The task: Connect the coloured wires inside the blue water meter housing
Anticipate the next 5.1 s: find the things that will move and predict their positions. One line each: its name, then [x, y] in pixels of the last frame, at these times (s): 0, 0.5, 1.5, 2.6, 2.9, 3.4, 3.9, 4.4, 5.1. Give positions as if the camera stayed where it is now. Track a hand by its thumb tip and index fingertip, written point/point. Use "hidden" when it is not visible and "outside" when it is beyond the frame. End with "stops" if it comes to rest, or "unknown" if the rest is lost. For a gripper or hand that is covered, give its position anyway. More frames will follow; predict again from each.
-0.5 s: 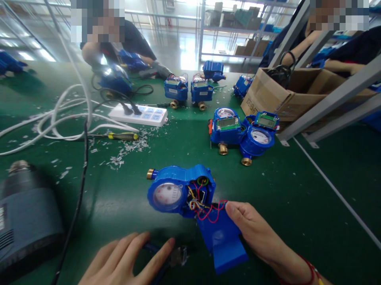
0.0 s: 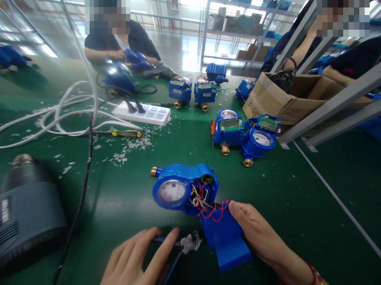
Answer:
blue-handled cutting pliers: hidden [166, 235] [141, 216] stops
blue LCD module with cover flap: [224, 233] [219, 234] [212, 233] [218, 234] [215, 236] [195, 241] [191, 244] [192, 244] [199, 242]
right hand: [227, 204]/[218, 222] [218, 237]/[214, 231] [218, 253]/[215, 232] [224, 239]/[222, 235] [221, 240]/[219, 237] [216, 247]/[208, 234] [194, 222]/[185, 205] [192, 214]/[185, 214] [192, 215]/[189, 220]

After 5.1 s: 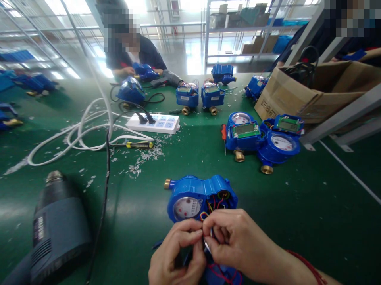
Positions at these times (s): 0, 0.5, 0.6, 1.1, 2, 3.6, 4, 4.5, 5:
blue LCD module with cover flap: [221, 272] [221, 269] [222, 270] [220, 268] [222, 269] [219, 265] [220, 264] [218, 260] [214, 254]
left hand: [196, 240]/[201, 241] [196, 239]/[200, 242] [197, 238]/[200, 241] [197, 240]/[200, 232] [201, 235]/[201, 238] unknown
right hand: [211, 237]/[209, 243] [212, 242]/[210, 246] [212, 242]/[210, 244] [211, 243]/[211, 245] [212, 241]/[212, 246] [216, 238]/[212, 246] [219, 239]/[215, 249] [215, 236]/[216, 249] [217, 239]/[218, 253]

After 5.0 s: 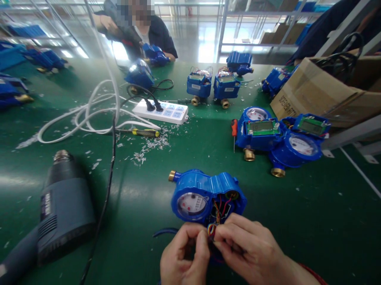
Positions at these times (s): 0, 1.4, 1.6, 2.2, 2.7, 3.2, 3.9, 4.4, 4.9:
blue LCD module with cover flap: [218, 255] [230, 263] [224, 270] [212, 271] [211, 269] [248, 277] [252, 282] [254, 276] [250, 273]
left hand: [195, 225]/[199, 235] [212, 263]/[212, 257] [215, 271]/[221, 253] [182, 248]/[193, 251] [190, 236]/[191, 237] [214, 257]/[214, 261] [240, 268]/[236, 247] [229, 243]/[229, 233] [223, 242]/[220, 245]
right hand: [222, 240]/[222, 254] [233, 249]/[229, 251] [239, 257]/[230, 259] [215, 255]/[211, 239] outside/[213, 247] outside/[246, 266] outside/[273, 263] [261, 279]/[253, 258] [256, 275]/[252, 261]

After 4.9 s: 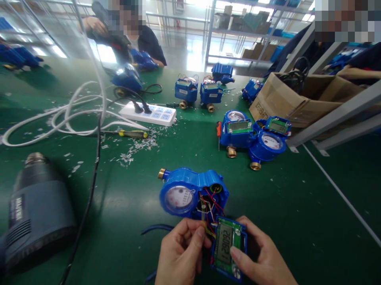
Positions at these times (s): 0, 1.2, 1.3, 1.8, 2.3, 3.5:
blue LCD module with cover flap: [230, 248] [237, 245] [235, 246] [228, 243] [215, 243] [206, 238]
left hand: [206, 224]/[205, 230] [212, 241]/[210, 244] [209, 242]/[204, 249] [184, 229]/[190, 226] [187, 228]/[190, 229] [80, 250]/[82, 232]
right hand: [234, 247]/[232, 239] [238, 232]/[227, 231] [237, 234]/[224, 230] [232, 243]/[220, 226] [227, 252]/[226, 215] [203, 235]/[199, 217]

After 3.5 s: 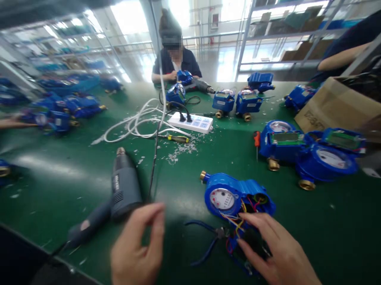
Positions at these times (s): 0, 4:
blue LCD module with cover flap: [249, 244] [259, 257]
right hand: [245, 240]/[242, 222] [260, 275]/[271, 243]

